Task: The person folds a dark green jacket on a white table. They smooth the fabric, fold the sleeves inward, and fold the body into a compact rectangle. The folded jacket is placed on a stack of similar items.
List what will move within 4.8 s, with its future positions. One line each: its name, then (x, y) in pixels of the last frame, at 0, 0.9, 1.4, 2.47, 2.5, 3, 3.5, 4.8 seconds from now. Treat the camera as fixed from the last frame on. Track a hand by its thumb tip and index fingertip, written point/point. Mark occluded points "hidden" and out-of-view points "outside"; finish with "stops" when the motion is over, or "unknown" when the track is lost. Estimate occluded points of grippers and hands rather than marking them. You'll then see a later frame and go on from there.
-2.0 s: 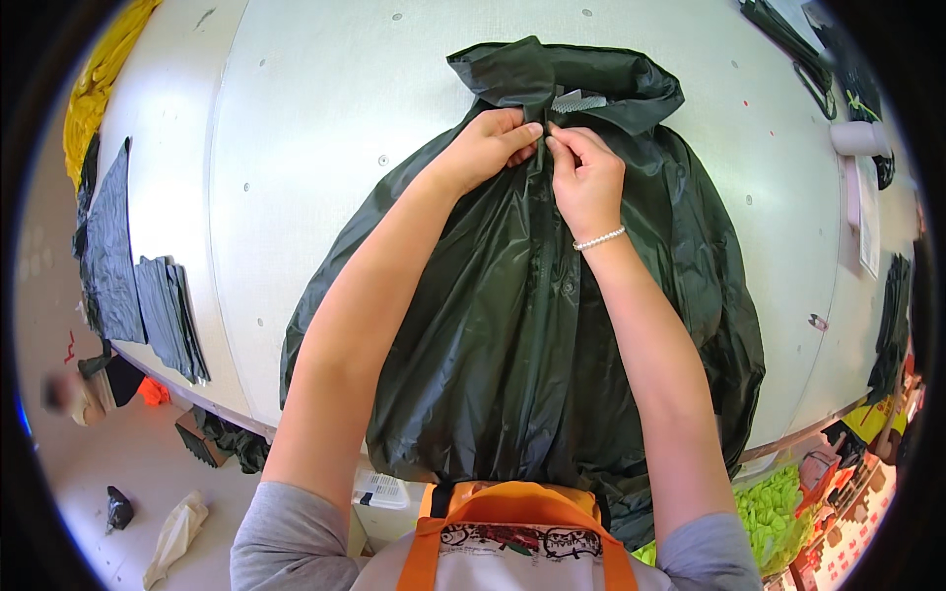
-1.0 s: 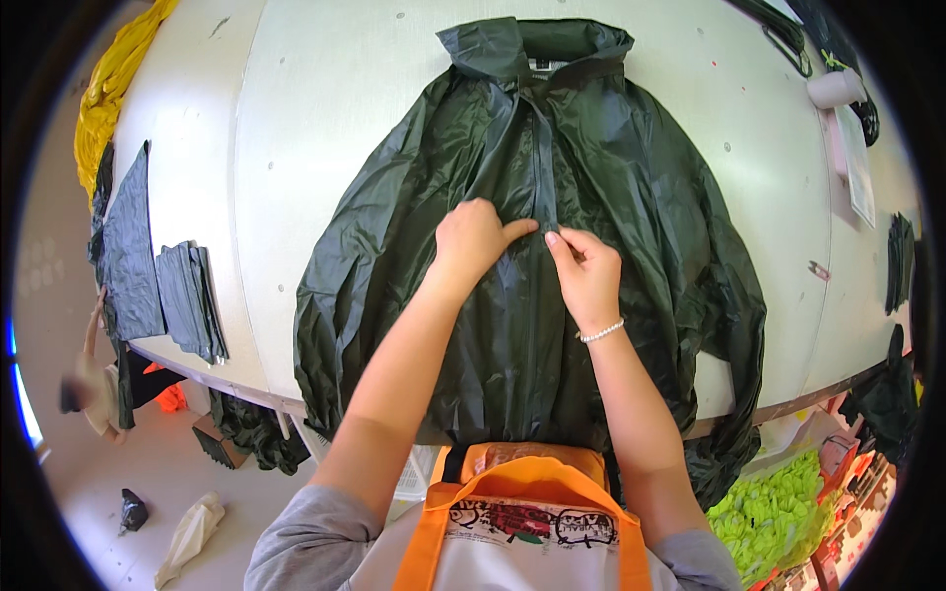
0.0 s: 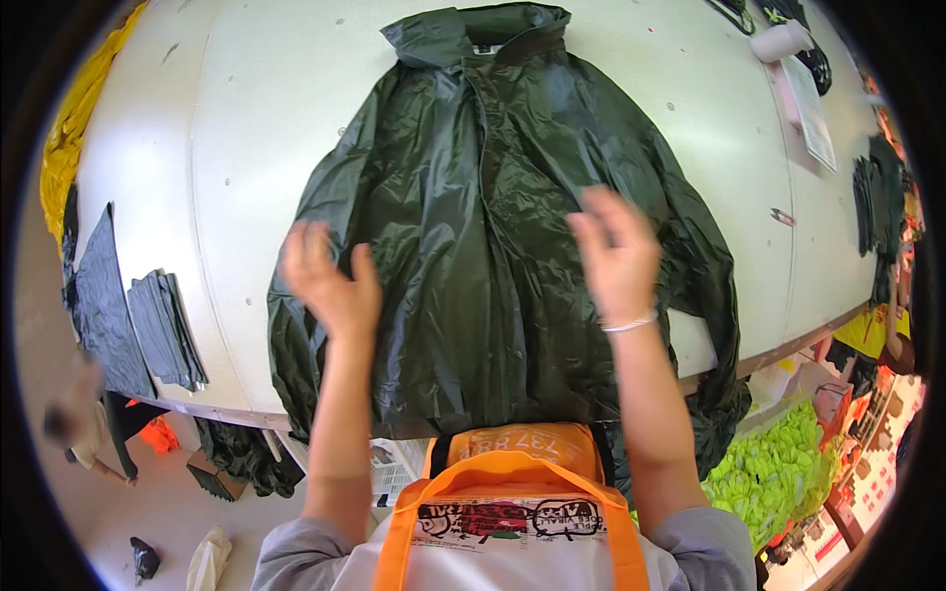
dark green jacket: (495, 236) (511, 238) (525, 206) (525, 222) (522, 226) (523, 243) (526, 226) (516, 218)
left hand: (367, 244)/(320, 222) (371, 348)/(336, 319) (439, 246)/(409, 222) (532, 307)/(503, 326) (532, 322)/(504, 338) (529, 350)/(521, 373) (490, 383)/(483, 370) (529, 367)/(499, 374)
right hand: (578, 219)/(597, 200) (652, 327)/(690, 296) (597, 239)/(622, 210) (519, 246)/(531, 232) (522, 268)/(536, 254) (536, 377)/(536, 368) (542, 371)/(550, 366) (549, 378)/(550, 372)

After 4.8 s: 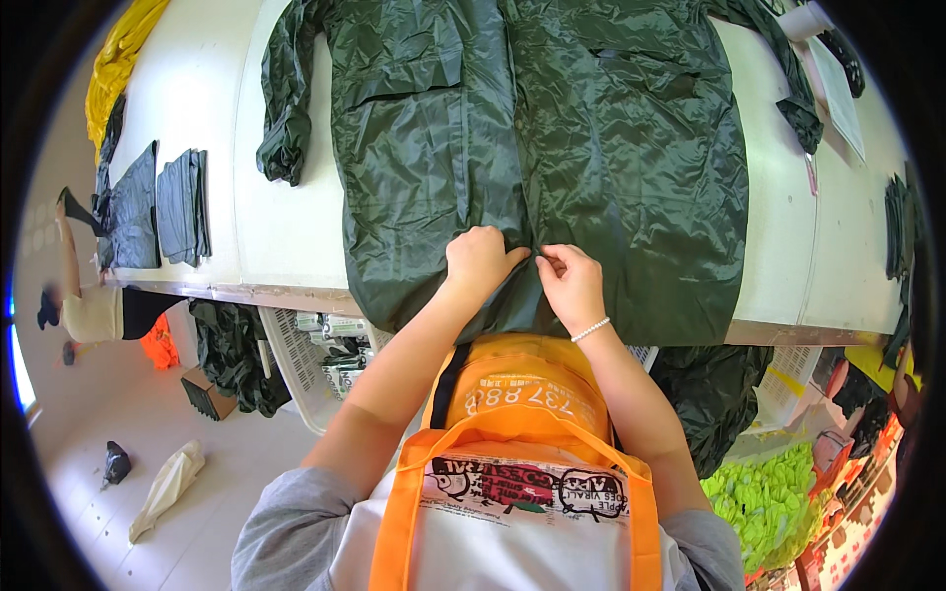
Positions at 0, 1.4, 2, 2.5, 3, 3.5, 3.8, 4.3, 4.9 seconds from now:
dark green jacket: (525, 96) (518, 123) (499, 101) (474, 85) (472, 83) (465, 85) (469, 83) (492, 95) (505, 89)
small thread snips: (811, 174) (814, 227) (528, 168) (320, 169) (312, 165) (295, 163) (291, 164) (393, 119) (424, 104)
left hand: (525, 253)/(492, 257) (527, 293)/(515, 246) (377, 212)/(332, 182) (376, 183)/(363, 183) (370, 184)/(374, 186) (367, 184)/(372, 186) (364, 185)/(367, 184) (377, 162)/(368, 167) (468, 179)/(472, 164)
right hand: (542, 257)/(545, 252) (813, 240)/(817, 236) (608, 160)/(599, 157) (396, 181)/(414, 179) (380, 189)/(392, 173) (372, 184)/(384, 168) (375, 179)/(387, 166) (478, 143)/(488, 135) (470, 120)/(483, 119)

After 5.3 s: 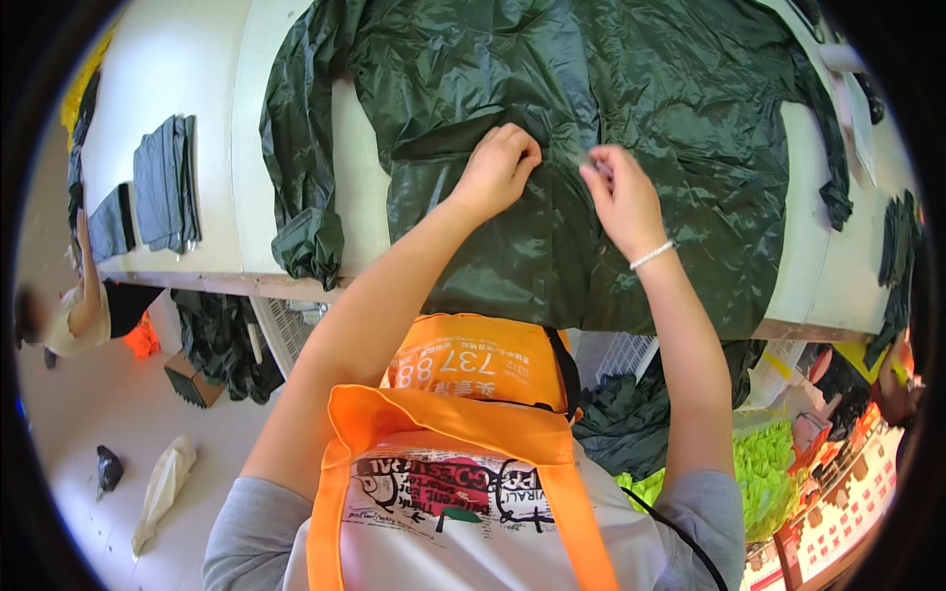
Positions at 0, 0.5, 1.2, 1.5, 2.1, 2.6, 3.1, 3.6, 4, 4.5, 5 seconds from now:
dark green jacket: (588, 103) (585, 101) (551, 96) (504, 119) (316, 229) (339, 240) (343, 228) (351, 216) (331, 200) (335, 179) (345, 170)
small thread snips: (599, 167) (555, 168) (480, 172) (283, 226) (267, 244) (300, 268) (301, 287) (299, 239) (299, 241) (272, 246) (317, 193)
left hand: (535, 162)/(534, 158) (535, 153)/(532, 150) (303, 304)/(289, 294) (301, 256)/(273, 219) (255, 274)/(267, 262) (261, 283)/(282, 268) (270, 278)/(293, 265) (260, 254)/(277, 244) (231, 237)/(252, 227) (244, 238)/(267, 231) (199, 232)/(220, 229)
right hand: (582, 164)/(592, 155) (559, 181)/(567, 167) (456, 181)/(458, 164) (286, 236)/(290, 224) (255, 264)/(268, 249) (286, 290)/(289, 267) (297, 275)/(278, 280) (264, 230)/(276, 226) (294, 256)/(302, 230) (273, 259)/(280, 241) (308, 247)/(301, 181)

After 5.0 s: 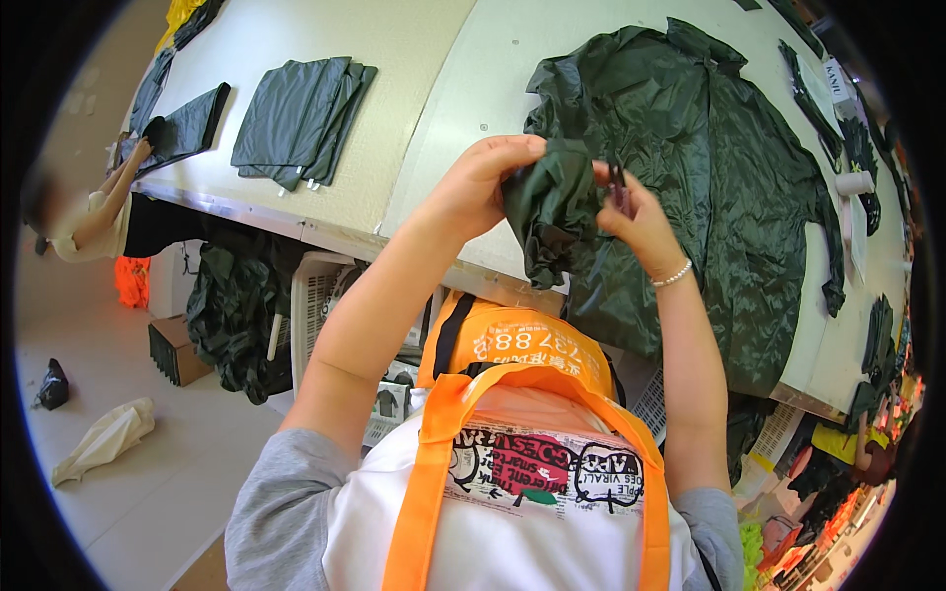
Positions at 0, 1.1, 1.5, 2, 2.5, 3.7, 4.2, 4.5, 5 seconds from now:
dark green jacket: (707, 177) (704, 177) (697, 185) (682, 187) (680, 185) (706, 212) (701, 214) (705, 216) (694, 205)
small thread snips: (616, 180) (671, 232) (615, 261) (561, 253) (538, 249) (708, 359) (766, 283) (776, 270) (782, 262)
left hand: (531, 142)/(551, 154) (445, 184)/(436, 184) (516, 226)/(508, 207) (503, 246)/(502, 237) (506, 246)/(493, 249) (581, 300)/(589, 249) (622, 327)/(632, 296) (701, 280)/(708, 257) (725, 234)/(714, 236)
right hand: (590, 213)/(590, 167) (647, 229)/(659, 231) (581, 246)/(601, 235) (558, 267)/(569, 248) (530, 262)/(542, 245) (708, 357)/(710, 347) (769, 290)/(768, 277) (766, 270)/(767, 273) (772, 257)/(773, 267)

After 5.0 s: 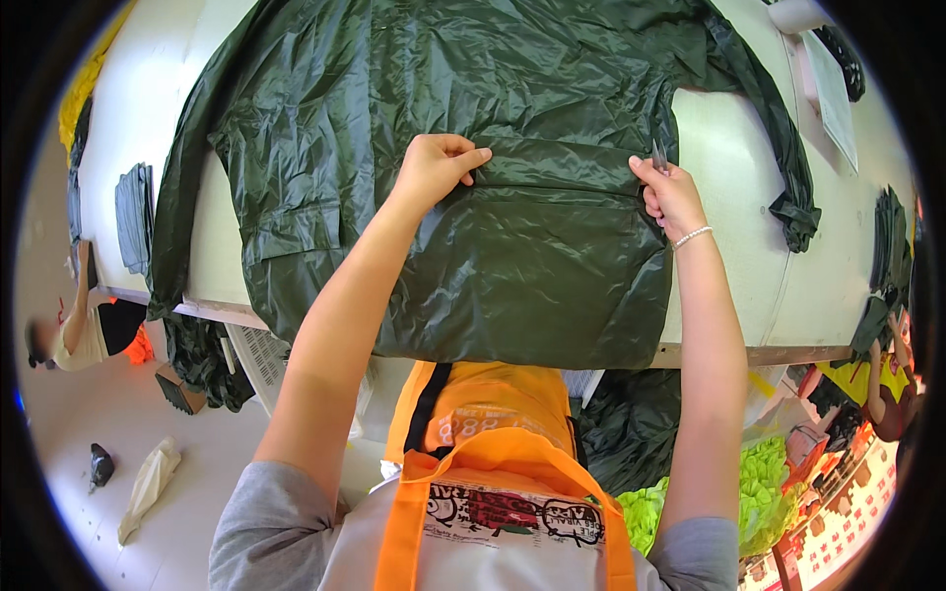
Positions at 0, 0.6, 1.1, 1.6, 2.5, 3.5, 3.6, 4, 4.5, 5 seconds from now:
dark green jacket: (406, 140) (416, 128) (462, 131) (500, 140) (502, 326) (457, 265) (458, 265) (469, 269) (470, 283) (535, 282)
small thread snips: (658, 160) (676, 184) (708, 148) (802, 247) (794, 350) (732, 363) (736, 359) (770, 334) (709, 408) (828, 367)
left hand: (489, 153)/(477, 162) (484, 166)/(472, 163) (604, 182)/(591, 169) (693, 272)/(706, 234) (722, 352)/(725, 341) (731, 311)/(721, 321) (731, 311)/(721, 322) (756, 339)/(742, 336) (648, 171)/(660, 166) (781, 246)/(771, 252)
right hand: (630, 156)/(641, 171) (646, 183)/(647, 187) (696, 150)/(693, 149) (777, 238)/(780, 228) (754, 351)/(770, 336) (741, 344)/(754, 348) (739, 344)/(752, 345) (738, 330)/(754, 322) (673, 402)/(700, 404) (816, 352)/(799, 347)

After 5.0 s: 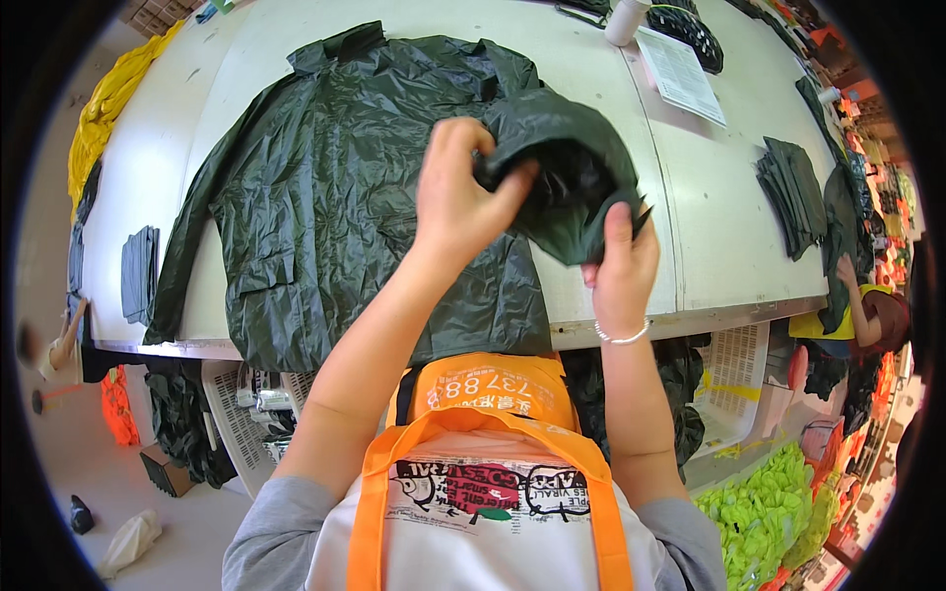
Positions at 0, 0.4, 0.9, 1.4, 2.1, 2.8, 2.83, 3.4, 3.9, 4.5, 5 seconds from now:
dark green jacket: (340, 192) (338, 190) (343, 194) (350, 192) (358, 189) (358, 189) (359, 189) (348, 205) (339, 192) (329, 232) (326, 237)
small thread snips: (641, 219) (677, 264) (611, 270) (581, 257) (565, 219) (554, 226) (554, 226) (557, 274) hidden hidden hidden
left hand: (512, 151)/(484, 151) (481, 194)/(479, 160) (512, 240)/(517, 232) (520, 254)/(515, 251) (531, 281)/(535, 275) (530, 288)/(535, 281) (531, 288)/(536, 281) (493, 341)/(485, 302) (335, 255)/(308, 223) (338, 269)/(329, 233) (325, 349)/(325, 322)
right hand: (601, 205)/(602, 221) (644, 232)/(657, 265) (574, 279)/(605, 254) (566, 268)/(576, 252) (565, 228)/(568, 225) (554, 235)/(555, 231) (555, 235)/(555, 231) (534, 271)/(521, 268) (492, 223)/(493, 193) (408, 260)/(396, 240) (388, 354)/(393, 350)

